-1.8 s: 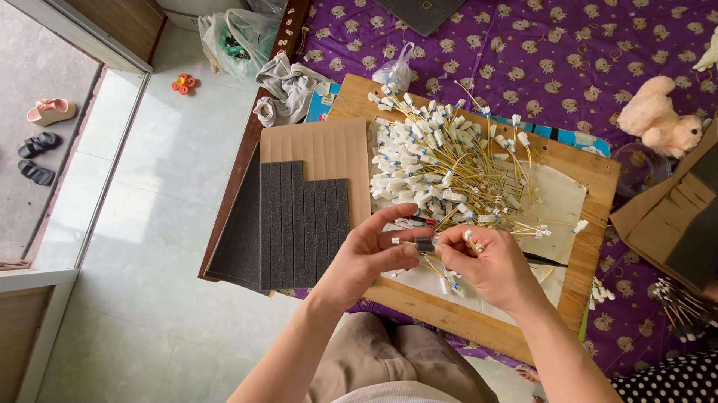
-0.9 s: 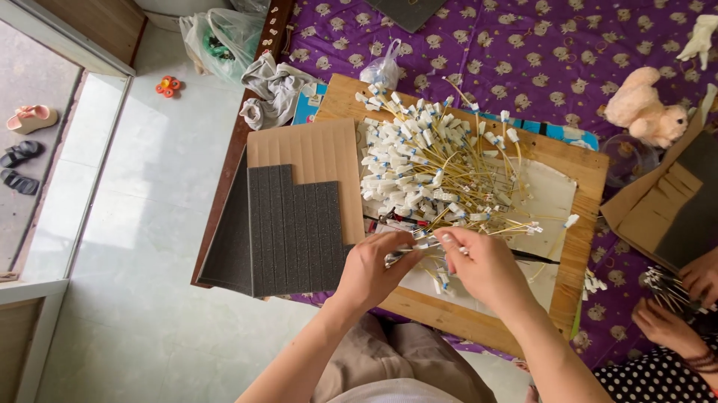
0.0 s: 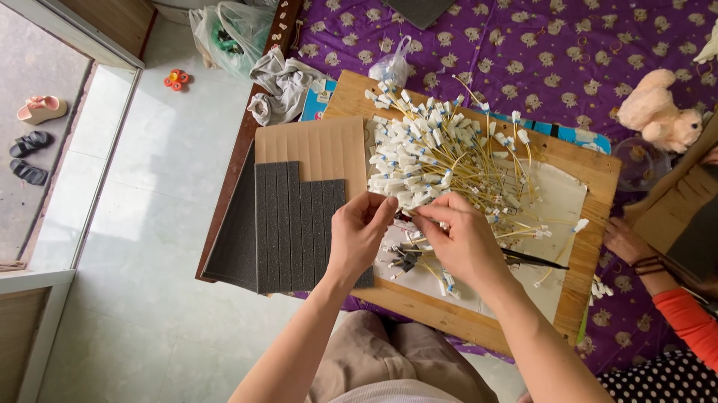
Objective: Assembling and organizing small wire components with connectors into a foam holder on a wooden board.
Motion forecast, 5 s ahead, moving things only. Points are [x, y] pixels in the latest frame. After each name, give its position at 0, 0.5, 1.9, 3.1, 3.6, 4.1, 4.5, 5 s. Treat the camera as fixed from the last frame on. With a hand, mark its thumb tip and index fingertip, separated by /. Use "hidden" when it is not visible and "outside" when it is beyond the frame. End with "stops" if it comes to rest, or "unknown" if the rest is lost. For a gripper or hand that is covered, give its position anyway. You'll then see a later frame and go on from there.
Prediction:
yellow wire with white connectors: [417, 216] [427, 224] [426, 224] [432, 241] [433, 252] [433, 248] [418, 247] hidden
small gray foam square: hidden hidden [410, 229] [417, 241] [415, 242] [417, 248] [399, 256] hidden
left hand: [395, 200]/[393, 215] [355, 265]/[362, 239] [411, 227]/[404, 239] [422, 254]/[416, 209] [400, 236]/[402, 196] [420, 263]/[414, 202] [421, 257]/[423, 247] [420, 227]/[420, 223]
right hand: [416, 220]/[414, 217] [424, 229]/[424, 222] [428, 230]/[423, 222] [429, 244]/[427, 243] [428, 253]/[426, 254] [427, 249]/[428, 256] [499, 207]/[477, 208] [430, 251]/[413, 200]

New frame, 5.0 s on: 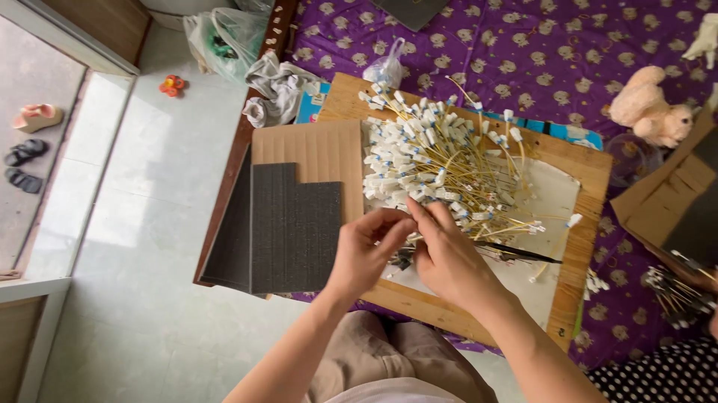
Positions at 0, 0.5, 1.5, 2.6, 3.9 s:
small gray foam square: hidden [355, 272] [377, 271] [409, 228] [414, 238]
left hand: [415, 225]/[414, 220] [390, 210]/[387, 215] [389, 289]/[379, 283] [411, 221]/[404, 226] [376, 208]/[406, 204]
right hand: [426, 248]/[407, 198] [418, 224]/[410, 206] [423, 232]/[417, 222] [425, 234]/[415, 221] [428, 246]/[423, 250]

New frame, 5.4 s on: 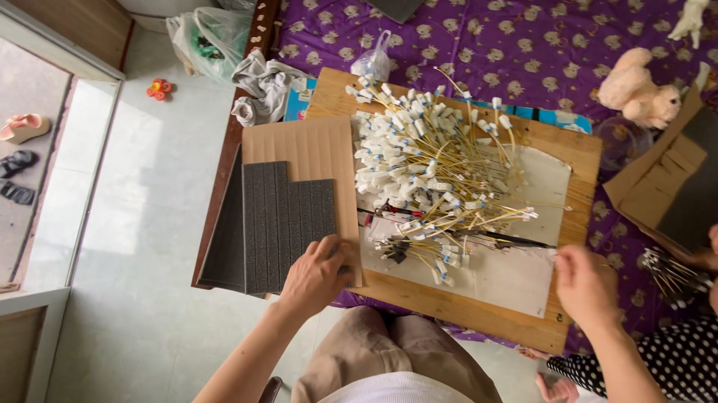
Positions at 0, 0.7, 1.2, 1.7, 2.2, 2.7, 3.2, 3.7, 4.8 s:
yellow wire with white connectors: [550, 253] [406, 210] [409, 213] [412, 211] [414, 211] [422, 231] [418, 240] [424, 240] [406, 235]
small gray foam square: [344, 272] [330, 294] [387, 234] [399, 220] [399, 217] [410, 237] [402, 233] [411, 240] hidden
left hand: [346, 274]/[347, 252] [358, 303]/[331, 307] [381, 237]/[380, 222] [393, 225]/[393, 224] [395, 214]/[385, 218] [403, 238]/[414, 232] [371, 206]/[397, 205] [407, 254]/[402, 204] [403, 240]/[399, 233]
right hand: [561, 260]/[559, 258] [411, 209]/[405, 202] [416, 220]/[411, 211] [418, 216]/[412, 209] [416, 214]/[417, 214] [425, 229]/[425, 235] [423, 242]/[416, 244] [425, 241]/[425, 250] [504, 171]/[510, 173]

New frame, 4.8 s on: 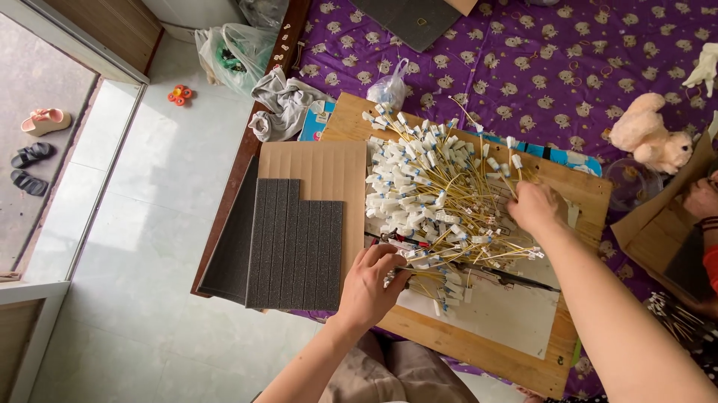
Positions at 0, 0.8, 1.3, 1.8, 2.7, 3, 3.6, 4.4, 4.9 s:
bunch of yellow wires with white connectors: [512, 188] [534, 198] [531, 194] [485, 204] [468, 238] [465, 249] [450, 266] [451, 254] [452, 254]
left hand: [407, 270]/[404, 263] [444, 261]/[442, 258] [503, 200]/[489, 201] [484, 222]/[468, 234] [476, 253]/[468, 266] [458, 260]/[448, 295] [416, 262]/[418, 252] [297, 204]/[302, 179] [295, 210]/[286, 187]
right hand: [511, 207]/[517, 209] [541, 207]/[545, 210] [605, 190]/[558, 178] [534, 208]/[534, 166] [478, 230]/[455, 233] [476, 260]/[426, 239] [427, 268]/[425, 280] [423, 251]/[424, 246] [417, 248]/[417, 241]

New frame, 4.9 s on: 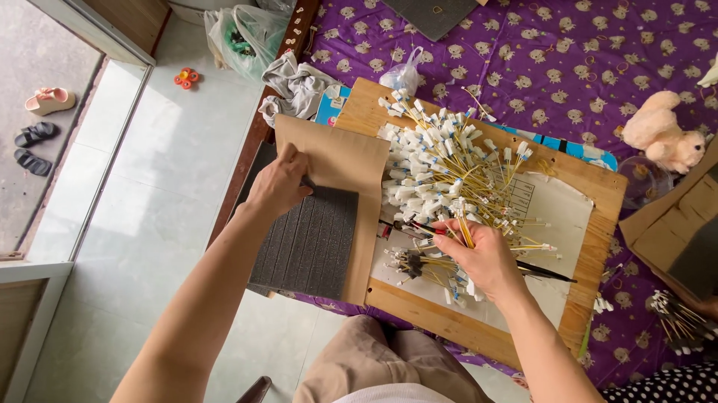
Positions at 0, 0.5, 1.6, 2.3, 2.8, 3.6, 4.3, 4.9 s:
bunch of yellow wires with white connectors: [469, 242] [470, 241] [474, 239] [480, 252] [473, 259] [471, 258] [496, 245] [480, 235]
yellow wire with white connectors: [434, 232] [434, 232] [438, 232] [437, 243] [431, 249] [437, 256] [421, 244] hidden
small gray foam square: [306, 181] [390, 228] [427, 232] [426, 241] [417, 247] [425, 253] hidden hidden
left hand: [309, 194]/[300, 171] [382, 225]/[377, 209] [424, 235]/[427, 273] [437, 254]/[428, 218] [413, 239]/[429, 237] [427, 266]/[428, 214] [408, 243]/[410, 234] [395, 247]/[402, 237]
right hand: [434, 234]/[434, 228] [437, 235]/[433, 228] [440, 234]/[440, 233] [439, 245]/[437, 243] [434, 256]/[430, 257] [433, 257]/[434, 259] [469, 233]/[456, 231] [450, 230]/[445, 224]

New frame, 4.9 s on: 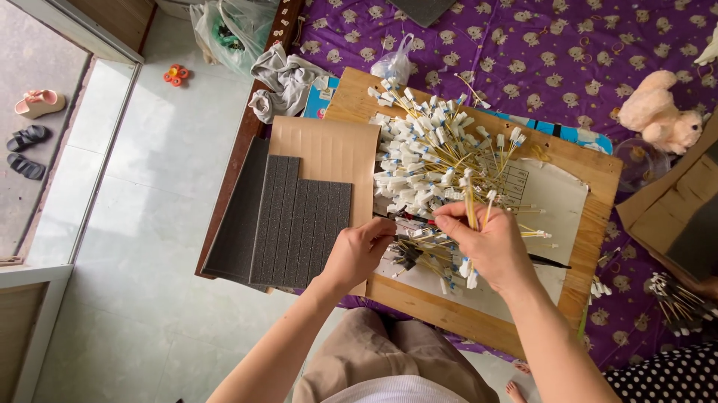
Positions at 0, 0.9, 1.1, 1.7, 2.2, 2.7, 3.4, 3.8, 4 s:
bunch of yellow wires with white connectors: [473, 226] [460, 233] [459, 231] [459, 233] [460, 233] [461, 232] [476, 242] stops
yellow wire with white connectors: [433, 222] [427, 224] [427, 223] [428, 225] [427, 224] [430, 223] [435, 236] [436, 240] [439, 240]
small gray foam square: [347, 194] [348, 199] [345, 202] [416, 235] [417, 229] [417, 229] [425, 235] [423, 236] [428, 241]
left hand: [389, 240]/[396, 230] [348, 215]/[345, 196] [347, 213]/[336, 197] [418, 248]/[411, 238] [415, 231]/[411, 237] [414, 221]/[402, 237] [431, 249]/[427, 214] [401, 222]/[412, 197] [428, 261]/[424, 200]
right hand: [442, 222]/[438, 216] [430, 228]/[423, 220] [428, 228]/[422, 217] [426, 226]/[421, 219] [427, 227]/[420, 218] [430, 232]/[429, 226] [440, 243]/[440, 240] [438, 246]/[438, 252] [440, 244]/[442, 253]

